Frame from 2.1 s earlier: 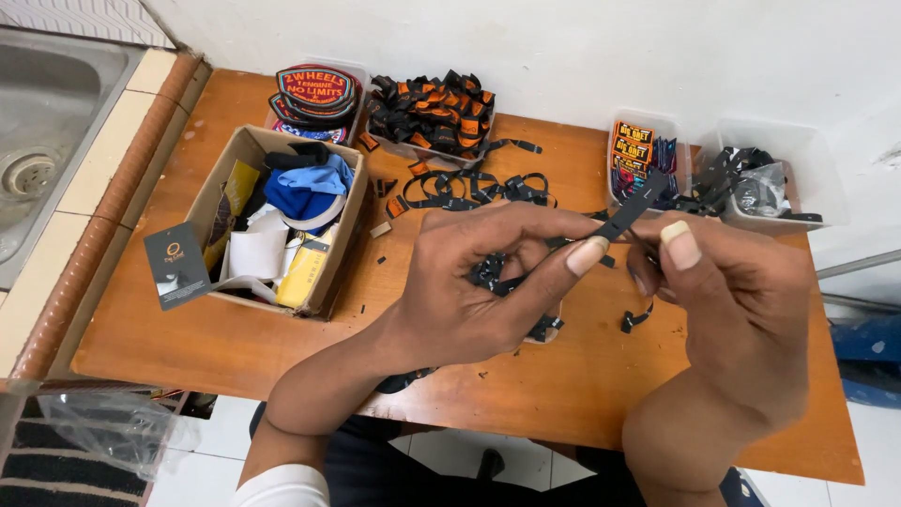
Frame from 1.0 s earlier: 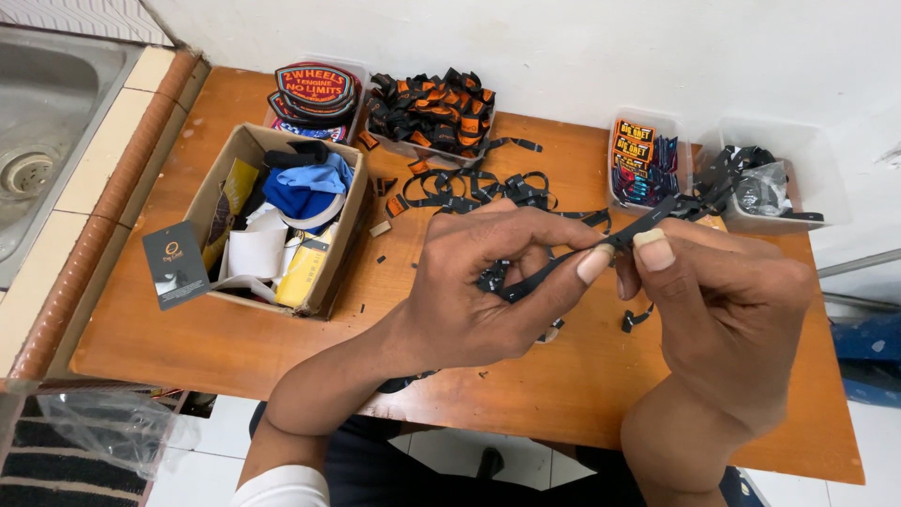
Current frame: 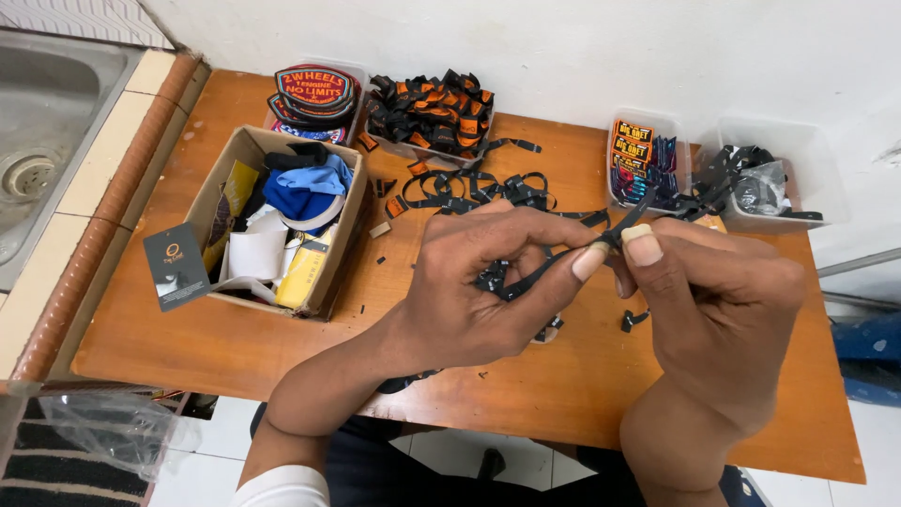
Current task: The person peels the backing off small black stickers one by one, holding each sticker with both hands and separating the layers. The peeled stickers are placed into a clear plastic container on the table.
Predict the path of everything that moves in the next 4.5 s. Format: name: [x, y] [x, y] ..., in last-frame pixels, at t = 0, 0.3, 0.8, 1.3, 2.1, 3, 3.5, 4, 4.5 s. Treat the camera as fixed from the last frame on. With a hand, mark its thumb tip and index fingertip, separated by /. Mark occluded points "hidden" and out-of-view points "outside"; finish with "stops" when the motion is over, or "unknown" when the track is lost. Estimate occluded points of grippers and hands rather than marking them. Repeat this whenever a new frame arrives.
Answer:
black label strip: [614, 234] [611, 236] [609, 236] [602, 245] [608, 243] [627, 242] [610, 223] stops
black thread snips: [621, 251] [617, 251] [616, 253] [639, 237] [692, 266] [739, 250] [695, 236] [635, 241] [618, 240]
left hand: [591, 254]/[595, 238] [593, 255]/[594, 245] [592, 258]/[592, 248] [593, 256]/[596, 245] [596, 261]/[599, 244] [595, 261]/[594, 251] [584, 249]/[583, 237] [574, 246]/[582, 226] [581, 245]/[584, 237]
right hand: [645, 229]/[641, 300] [637, 226]/[639, 300] [637, 230]/[641, 304] [673, 213]/[608, 220] [631, 232]/[643, 250] [675, 212]/[679, 242] [660, 232]/[653, 210] [659, 243]/[620, 227] [642, 232]/[631, 290]

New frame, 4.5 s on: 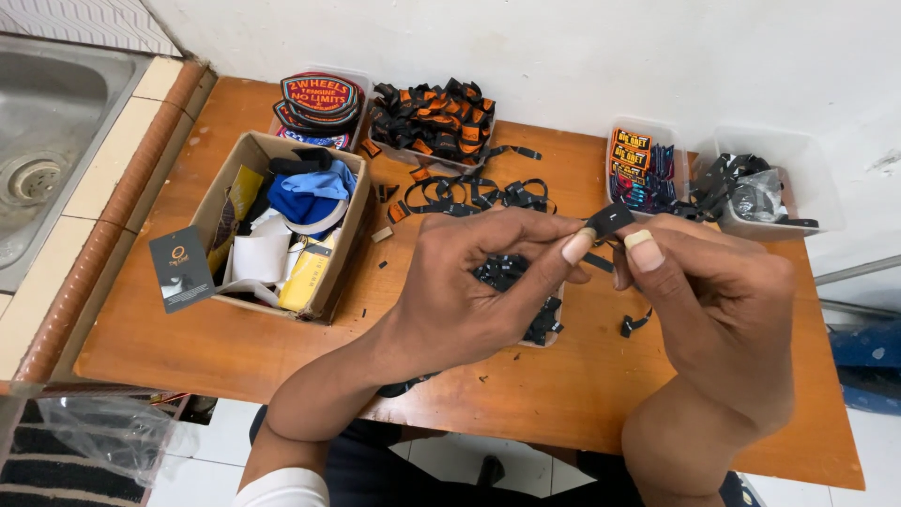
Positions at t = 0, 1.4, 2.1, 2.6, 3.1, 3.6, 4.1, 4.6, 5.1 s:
black label strip: [605, 223] [621, 249] [609, 227] [613, 236] [614, 237] [614, 239] [613, 246] [611, 246] [600, 241]
black thread snips: [618, 244] [697, 252] [636, 257] [623, 257] [623, 256] [622, 257] [621, 257] [618, 257] [640, 239]
left hand: [582, 247]/[585, 239] [597, 269]/[595, 253] [577, 253]/[581, 241] [587, 254]/[592, 247] [588, 259]/[593, 249] [586, 258]/[591, 249] [590, 259]/[591, 249] [593, 265]/[592, 256] [587, 251]/[587, 250]
right hand: [641, 236]/[630, 293] [649, 230]/[662, 257] [661, 246]/[620, 235] [644, 242]/[632, 294] [647, 237]/[630, 294] [647, 237]/[628, 295] [642, 240]/[625, 296] [639, 236]/[624, 299] [674, 217]/[620, 245]

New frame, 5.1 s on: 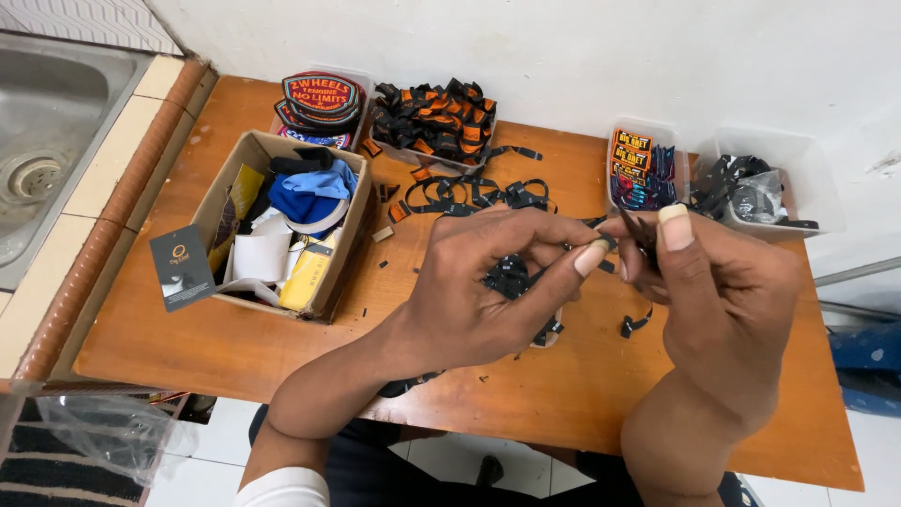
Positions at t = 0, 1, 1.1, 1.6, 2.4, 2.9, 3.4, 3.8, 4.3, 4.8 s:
black label strip: [604, 241] [621, 257] [626, 267] [628, 264] [631, 261] [636, 269] [637, 263] [639, 259] [627, 248] [599, 239]
black thread snips: [643, 239] [703, 252] [713, 255] [722, 251] [681, 247] [678, 257] [678, 252] [684, 249] [685, 239] [659, 250]
left hand: [591, 251]/[591, 250] [601, 285]/[607, 269] [605, 291]/[609, 281] [602, 292]/[602, 281] [597, 287]/[597, 267] [609, 293]/[607, 283] [609, 292]/[605, 279] [612, 289]/[613, 280] [600, 280]/[600, 264] [574, 270]/[584, 259]
right hand: [677, 217]/[623, 246] [656, 231]/[659, 242] [666, 230]/[670, 246] [676, 227]/[675, 246] [706, 258]/[675, 209] [698, 253]/[668, 241] [703, 249]/[668, 271] [710, 239]/[675, 266] [708, 231]/[677, 269] [680, 265]/[660, 221]

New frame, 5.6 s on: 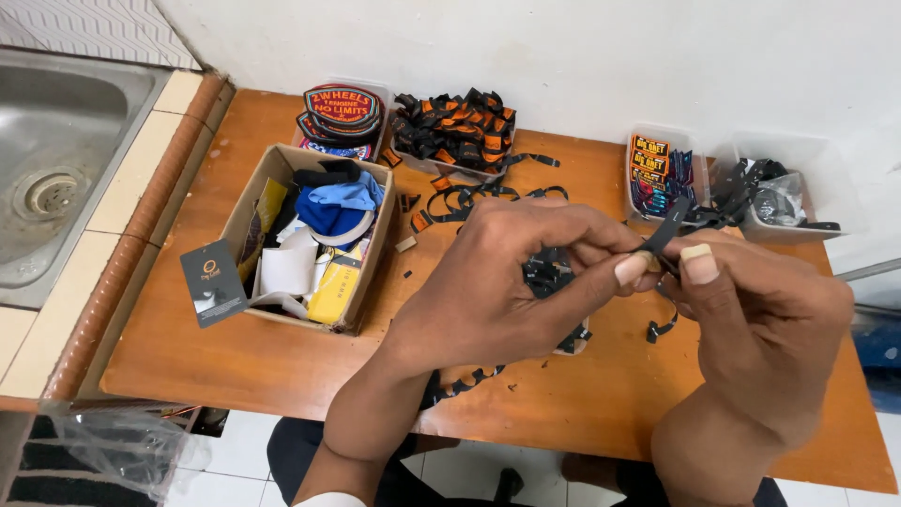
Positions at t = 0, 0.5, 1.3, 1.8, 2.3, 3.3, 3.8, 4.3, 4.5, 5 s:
black label strip: [657, 238] [674, 249] [664, 239] [655, 244] [657, 250] [651, 254] [654, 263] [677, 271] [683, 271] [687, 270]
black thread snips: [670, 266] [676, 266] [664, 255] [656, 260] [654, 265] [707, 254] [718, 272] [776, 262] [773, 239] [703, 263]
left hand: [640, 263]/[641, 268] [656, 269]/[659, 276] [652, 269]/[657, 261] [643, 270]/[642, 263] [650, 274]/[648, 275] [650, 269]/[654, 260] [665, 289]/[682, 233] [671, 298]/[658, 284] [669, 293]/[657, 283] [670, 291]/[661, 283]
right hand: [698, 248]/[675, 253] [702, 245]/[701, 302] [689, 236]/[677, 273] [681, 249]/[662, 262] [676, 253]/[664, 268] [743, 244]/[696, 234] [676, 262]/[676, 258] [718, 237]/[716, 250] [752, 232]/[725, 232] [727, 254]/[698, 235]

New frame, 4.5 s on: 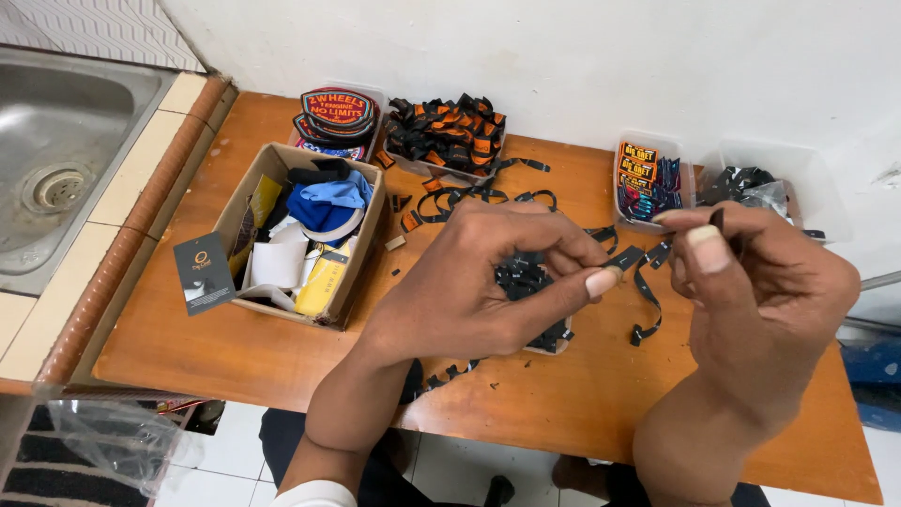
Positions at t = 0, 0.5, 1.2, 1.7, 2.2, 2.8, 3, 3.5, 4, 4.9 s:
black label strip: [625, 259] [627, 257] [626, 258] [625, 258] [629, 256] [647, 257] [648, 258] [633, 227] [642, 243] [650, 231]
black thread snips: [725, 235] [656, 256] [658, 254] [654, 257] [684, 267] [746, 250] [748, 251] [680, 248] [656, 261] [651, 258]
left hand: [610, 279]/[603, 271] [610, 276]/[605, 271] [611, 278]/[605, 268] [611, 280]/[606, 270] [612, 277]/[604, 266] [613, 286]/[607, 280] [612, 284]/[605, 273] [604, 257]/[613, 235] [611, 265]/[622, 246] [618, 250]/[624, 231]
right hand: [704, 227]/[683, 229] [676, 247]/[653, 230] [687, 243]/[657, 230] [679, 240]/[654, 245] [680, 275]/[665, 232] [703, 228]/[720, 264] [704, 230]/[724, 263] [707, 243]/[672, 229] [679, 246]/[686, 310] [680, 239]/[656, 300]

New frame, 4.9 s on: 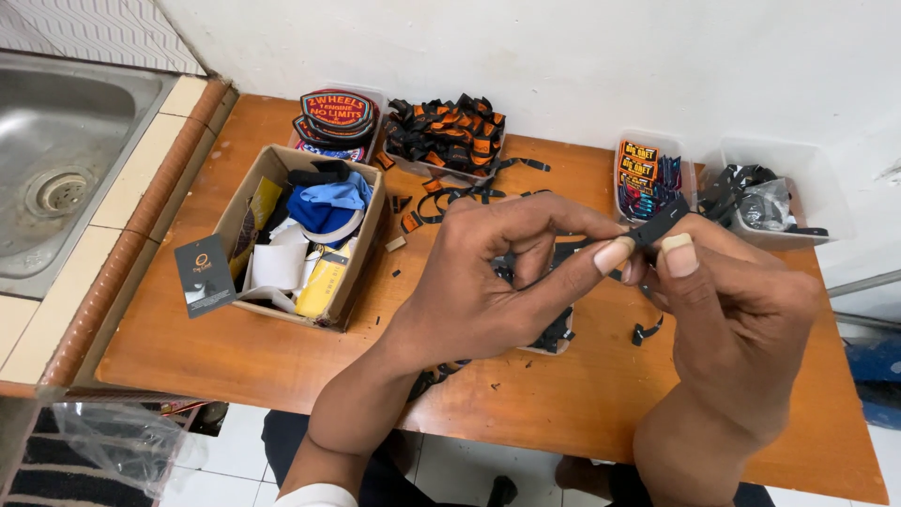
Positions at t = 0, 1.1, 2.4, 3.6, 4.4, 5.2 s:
black thread snips: [650, 258] [656, 249] [653, 246] [647, 248] [702, 264] [756, 237]
left hand: [616, 250]/[622, 231] [626, 248]/[629, 232] [625, 244]/[626, 231] [624, 249]/[631, 230] [632, 257]/[634, 247] [632, 253]/[626, 246]
right hand: [679, 238]/[656, 300] [678, 230]/[640, 265] [672, 229]/[657, 297] [665, 229]/[650, 285] [650, 236]/[656, 239] [719, 213]/[703, 255]

